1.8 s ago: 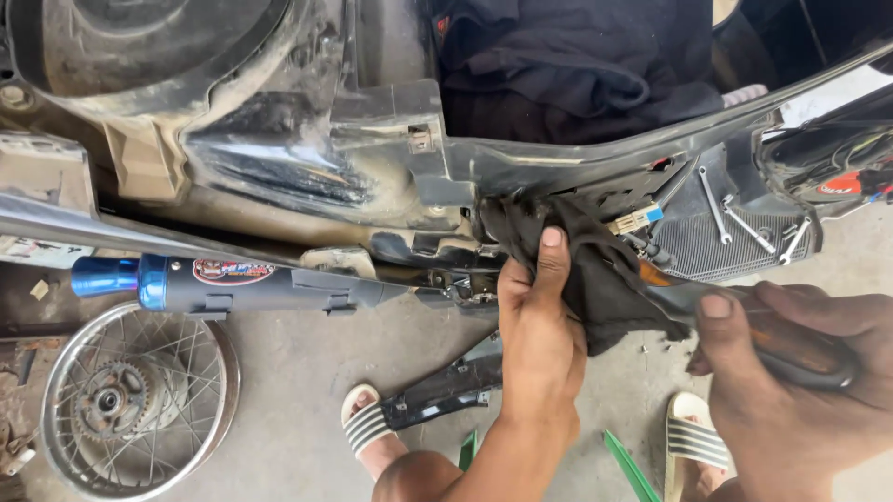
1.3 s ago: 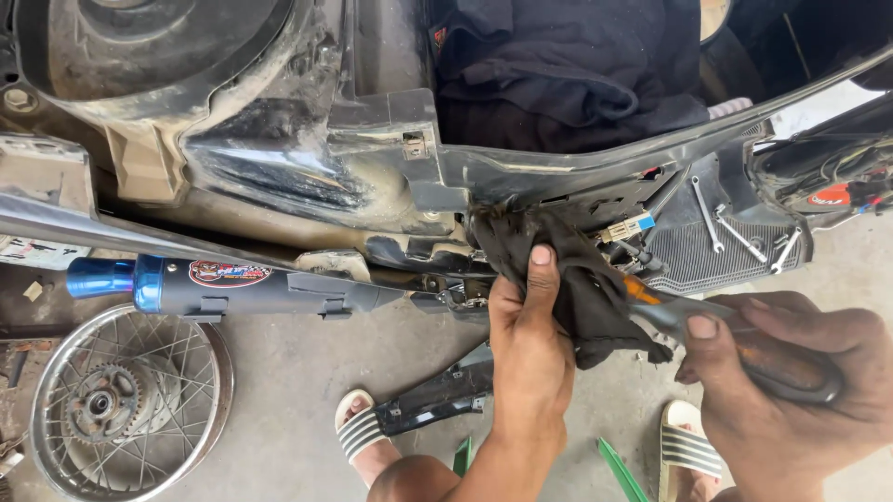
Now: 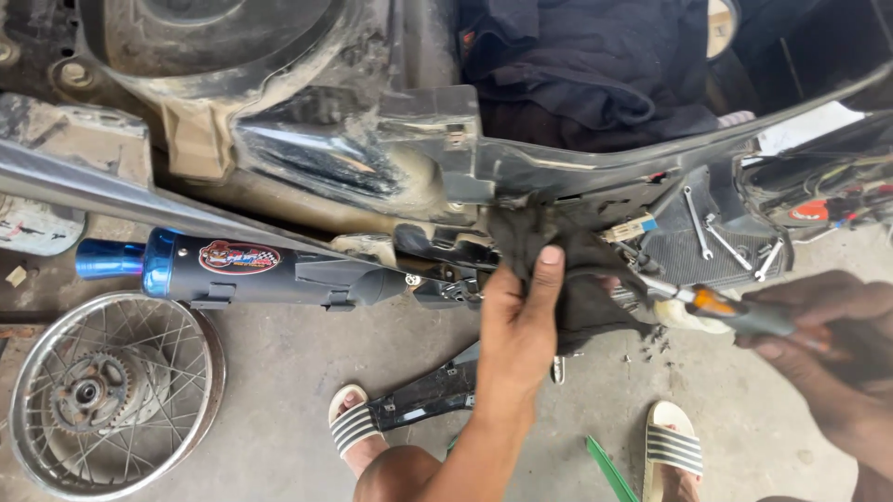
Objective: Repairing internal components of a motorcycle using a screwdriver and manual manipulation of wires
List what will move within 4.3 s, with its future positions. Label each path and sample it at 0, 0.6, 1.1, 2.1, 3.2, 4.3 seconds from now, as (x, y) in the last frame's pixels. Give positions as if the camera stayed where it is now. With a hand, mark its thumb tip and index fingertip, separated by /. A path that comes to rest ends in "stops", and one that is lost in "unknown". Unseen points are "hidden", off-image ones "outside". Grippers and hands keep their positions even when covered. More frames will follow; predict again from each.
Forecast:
dark cloth rag: (575, 272) (589, 246) (698, 262) (770, 232) (732, 277) (621, 283)
orange-handled screwdriver: (726, 307) (725, 312) (754, 309) hidden hidden (698, 247)
left hand: (550, 257)/(575, 255) (573, 265)/(573, 263) (731, 284)/(687, 250) (794, 248)/(771, 232) (644, 260)/(642, 245) (572, 336)/(572, 325)
right hand: (762, 350)/(786, 307) (788, 373)/(756, 305) (765, 330)/(746, 309) (729, 272)/(737, 262) (816, 271)/(840, 241) (601, 319)/(597, 297)

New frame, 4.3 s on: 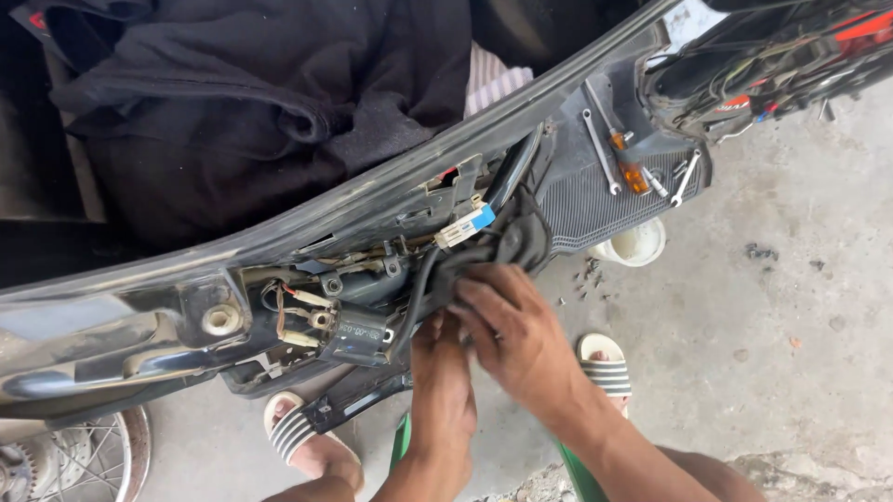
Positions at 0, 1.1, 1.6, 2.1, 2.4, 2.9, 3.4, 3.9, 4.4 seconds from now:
dark cloth rag: (500, 251) (530, 237) (467, 314) (471, 298) (474, 277) (463, 290) (463, 285) (469, 278) (491, 262)
left hand: (452, 325)/(459, 305) (488, 320)/(469, 275) (518, 336)/(484, 284) (514, 327)/(475, 282) (511, 325)/(472, 283) (507, 322)/(472, 280) (510, 322)/(471, 279) stops
right hand: (467, 313)/(457, 286) (564, 186)/(556, 182) (532, 225)/(525, 219) (513, 242)/(516, 271) (503, 229)/(490, 237) (523, 272)/(511, 224) (491, 253)/(493, 227) (477, 254)/(493, 200) (490, 253)/(488, 220)

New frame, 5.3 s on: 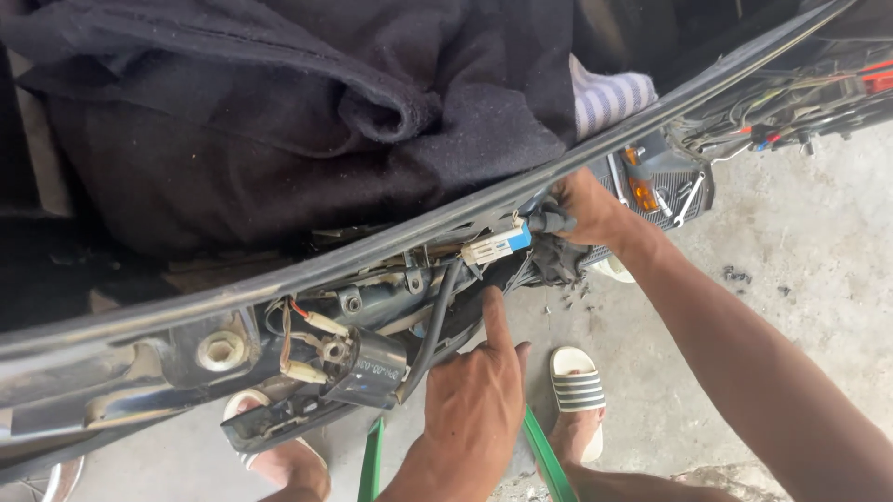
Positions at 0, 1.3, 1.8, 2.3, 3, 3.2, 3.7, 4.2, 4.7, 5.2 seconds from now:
dark cloth rag: (537, 265) (547, 271) (545, 272) (550, 269) (548, 264) (546, 264) (494, 295) (508, 269) (544, 281) (482, 277)
left hand: (525, 355)/(482, 298) (525, 354)/(482, 305) (524, 349)/(481, 301) (524, 351)/(479, 303) (530, 350)/(485, 300) (534, 349)/(489, 300) (518, 373)/(501, 304) (480, 364)/(465, 300) (468, 393)/(431, 318) (475, 394)/(452, 324)
right hand: (528, 232)/(522, 215) (528, 239)/(506, 227) (516, 265)/(542, 248) (507, 268)/(499, 242) (520, 246)/(515, 232) (521, 244)/(509, 216) (517, 283)/(520, 270) (487, 302)/(465, 283) (559, 287)/(534, 264) (453, 309)/(479, 298)

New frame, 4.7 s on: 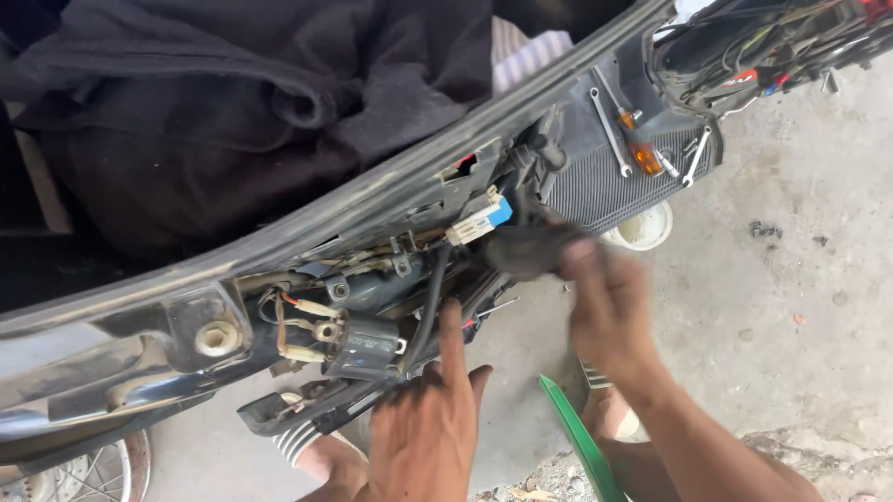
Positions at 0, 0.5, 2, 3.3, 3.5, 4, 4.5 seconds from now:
dark cloth rag: (537, 251) (482, 257) (493, 265) (559, 228) (512, 274) (536, 270) (502, 278)
left hand: (484, 371)/(438, 302) (490, 372)/(459, 305) (486, 360)/(468, 298) (495, 373)/(466, 302) (528, 368)/(488, 311) (537, 377)/(489, 315) (536, 372)/(484, 317)
right hand: (552, 255)/(527, 237) (457, 291)/(481, 277) (503, 275)/(495, 279) (593, 216)/(580, 226) (547, 252)/(552, 287) (566, 224)/(559, 224) (527, 268)/(522, 272)

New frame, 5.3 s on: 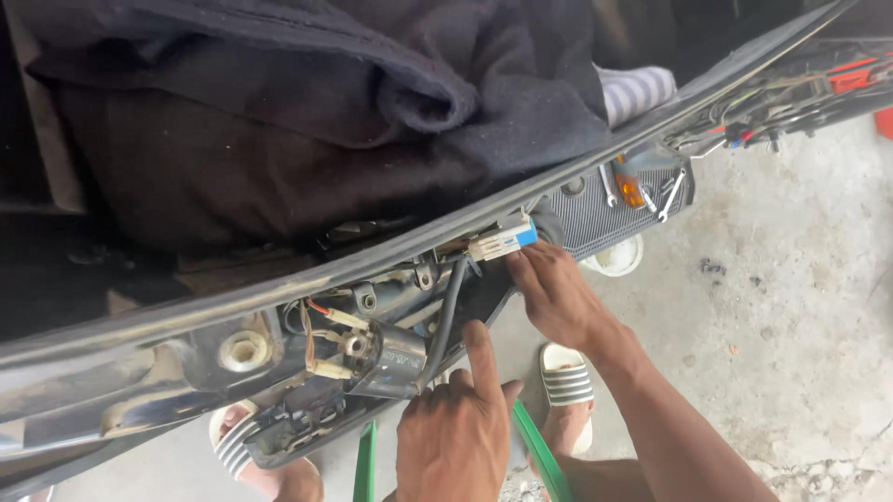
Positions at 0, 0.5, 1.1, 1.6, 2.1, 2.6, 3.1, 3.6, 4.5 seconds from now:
dark cloth rag: (488, 286) (489, 284) (495, 272) (455, 283) (523, 258) (516, 280) (615, 333) (573, 367) (481, 296)
left hand: (507, 387)/(462, 322) (503, 378)/(453, 315) (493, 373)/(436, 311) (468, 369)/(435, 304) (480, 380)/(424, 309) (485, 365)/(448, 305) (563, 360)/(552, 340) (522, 342)/(522, 320) (468, 441)/(438, 373)
right hand: (513, 264)/(512, 282) (508, 255)/(492, 223) (483, 273)/(484, 277) (461, 288)/(462, 257) (474, 273)/(486, 239) (569, 284)/(566, 253) (624, 304)/(715, 271) (638, 380)/(654, 384) (466, 328)/(471, 299)

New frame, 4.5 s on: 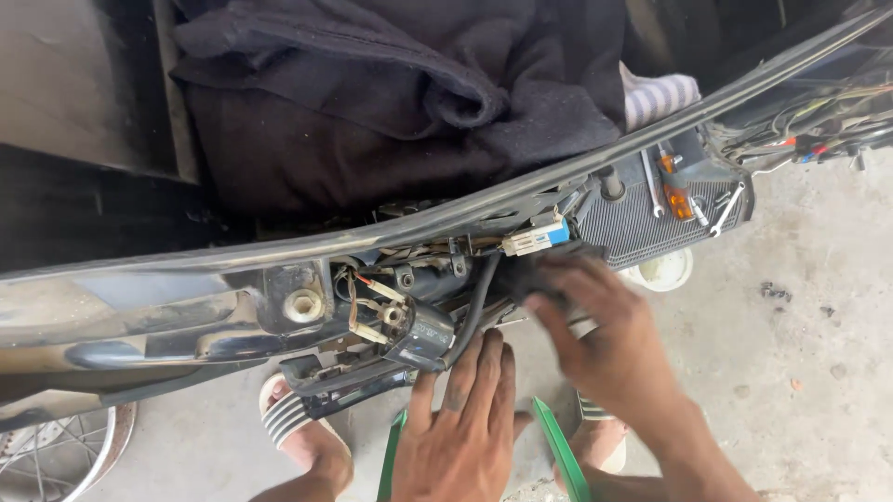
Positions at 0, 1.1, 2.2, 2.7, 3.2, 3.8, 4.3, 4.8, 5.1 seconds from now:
dark cloth rag: (547, 276) (538, 269) (549, 306) (566, 294) (541, 307) (416, 327) (390, 311) (291, 402) (284, 307)
black ignition coil with cable: (423, 335) (423, 335) (445, 303) (439, 301) (449, 308) (484, 296) hidden hidden hidden
left hand: (529, 413)/(504, 347) (459, 400)/(432, 356) (427, 397)/(451, 340) (433, 381)/(449, 339) (433, 408)/(455, 334) (375, 420)/(366, 358) (230, 453)/(191, 411) (193, 473)/(171, 425) (162, 482)/(138, 439)
right hand: (532, 305)/(537, 279) (509, 300)/(526, 332) (461, 404)/(434, 347) (475, 372)/(468, 304) (445, 419)/(441, 351) (405, 408)/(392, 338) (383, 375)/(365, 335) (333, 377)/(316, 355) (270, 366)/(239, 322)

